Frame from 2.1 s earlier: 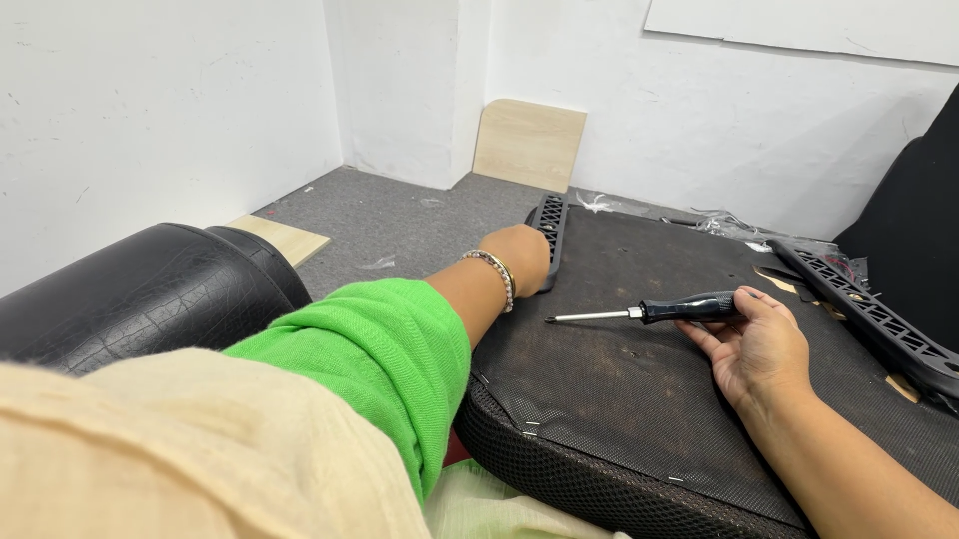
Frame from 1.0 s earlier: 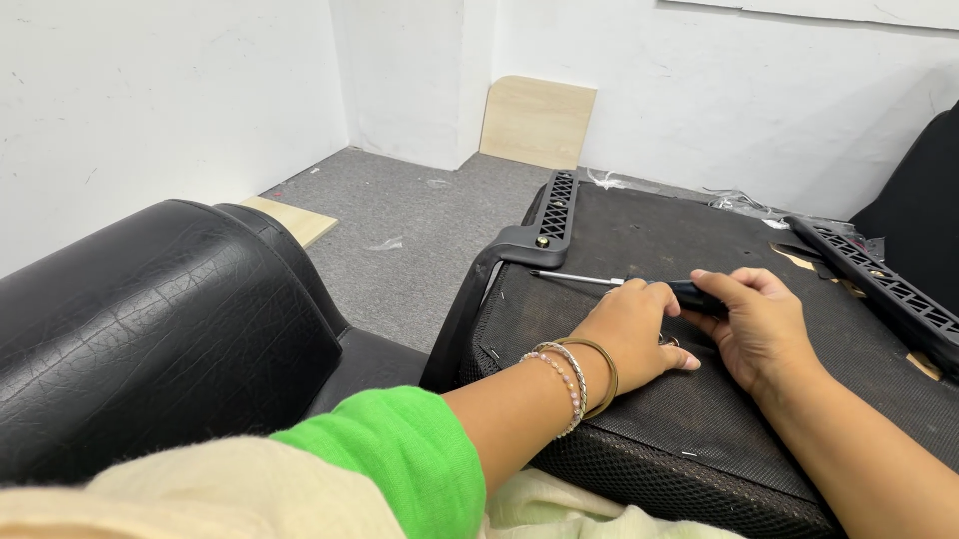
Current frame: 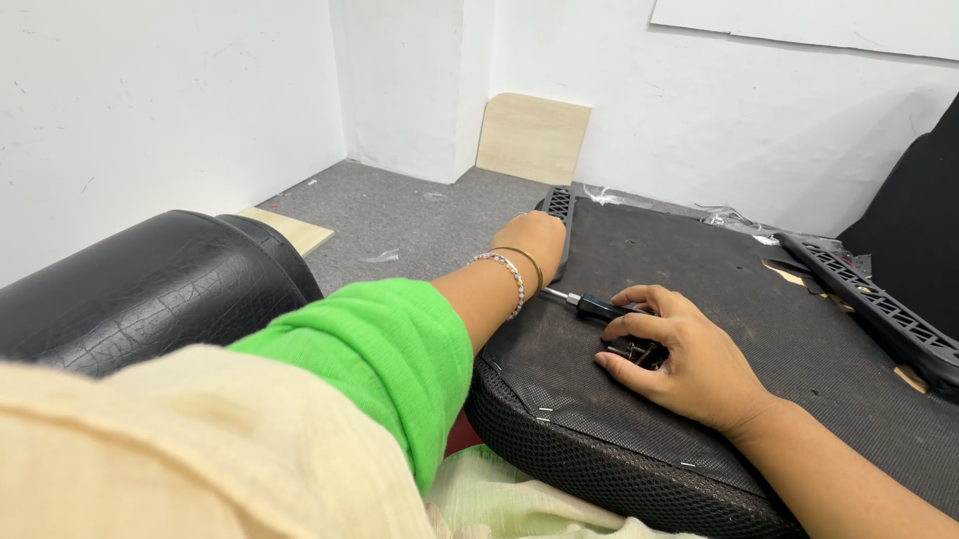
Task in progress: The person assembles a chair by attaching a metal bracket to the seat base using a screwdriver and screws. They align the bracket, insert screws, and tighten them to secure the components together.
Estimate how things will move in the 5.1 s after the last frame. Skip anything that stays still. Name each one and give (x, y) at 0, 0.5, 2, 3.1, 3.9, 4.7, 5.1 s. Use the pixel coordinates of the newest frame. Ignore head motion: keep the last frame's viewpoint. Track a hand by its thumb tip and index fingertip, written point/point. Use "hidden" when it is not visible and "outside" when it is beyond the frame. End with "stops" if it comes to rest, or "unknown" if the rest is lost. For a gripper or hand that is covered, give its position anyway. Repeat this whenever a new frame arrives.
right hand: (600, 358)/(607, 337) (609, 351)/(613, 339) (609, 344)/(623, 341) stops

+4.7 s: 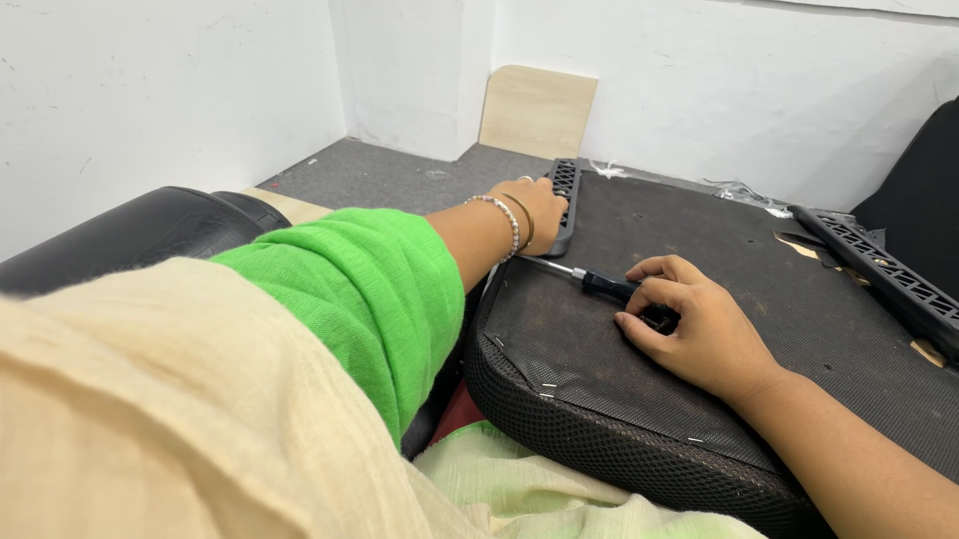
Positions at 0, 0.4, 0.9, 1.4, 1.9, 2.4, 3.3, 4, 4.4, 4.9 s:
black-handled screwdriver: (598, 283) (598, 283) (598, 283) (598, 283) (598, 284) (608, 274) (643, 138) (621, 122) (614, 116) (613, 114)
left hand: (539, 232)/(550, 216) (542, 234)/(554, 217) (539, 217)/(543, 213) (539, 237)/(553, 217) (549, 235)/(551, 212) (548, 227)/(519, 192) (552, 236)/(556, 224) stops
right hand: (616, 321)/(633, 319) (615, 321)/(633, 319) (615, 321)/(632, 319) (615, 323)/(632, 320) (637, 304)/(644, 285) (656, 298)/(658, 283) (672, 113)/(701, 61) (640, 93)/(661, 37) (639, 82)/(678, 18) (639, 64)/(662, 19)

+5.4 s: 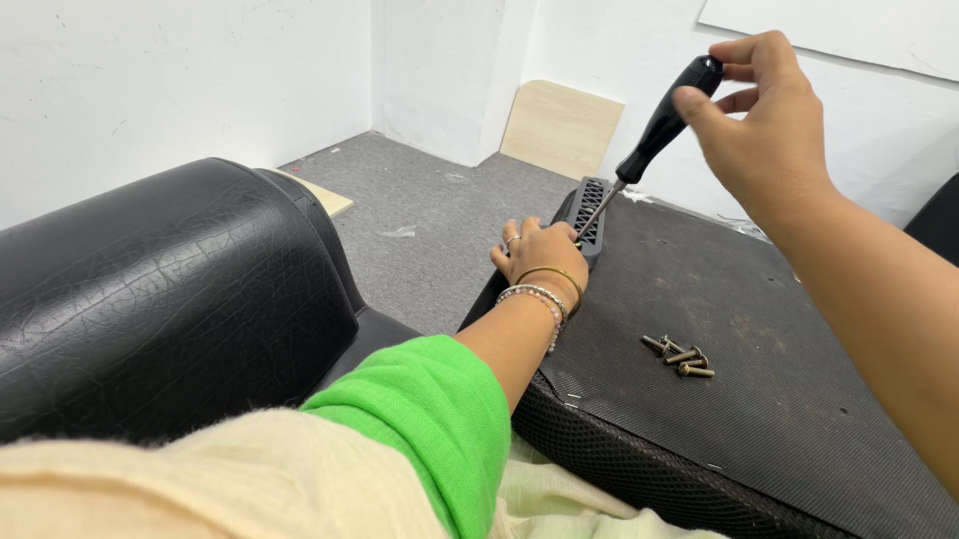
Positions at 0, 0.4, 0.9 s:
right hand: (686, 99)/(720, 63) (709, 112)/(733, 74) (701, 107)/(725, 70)

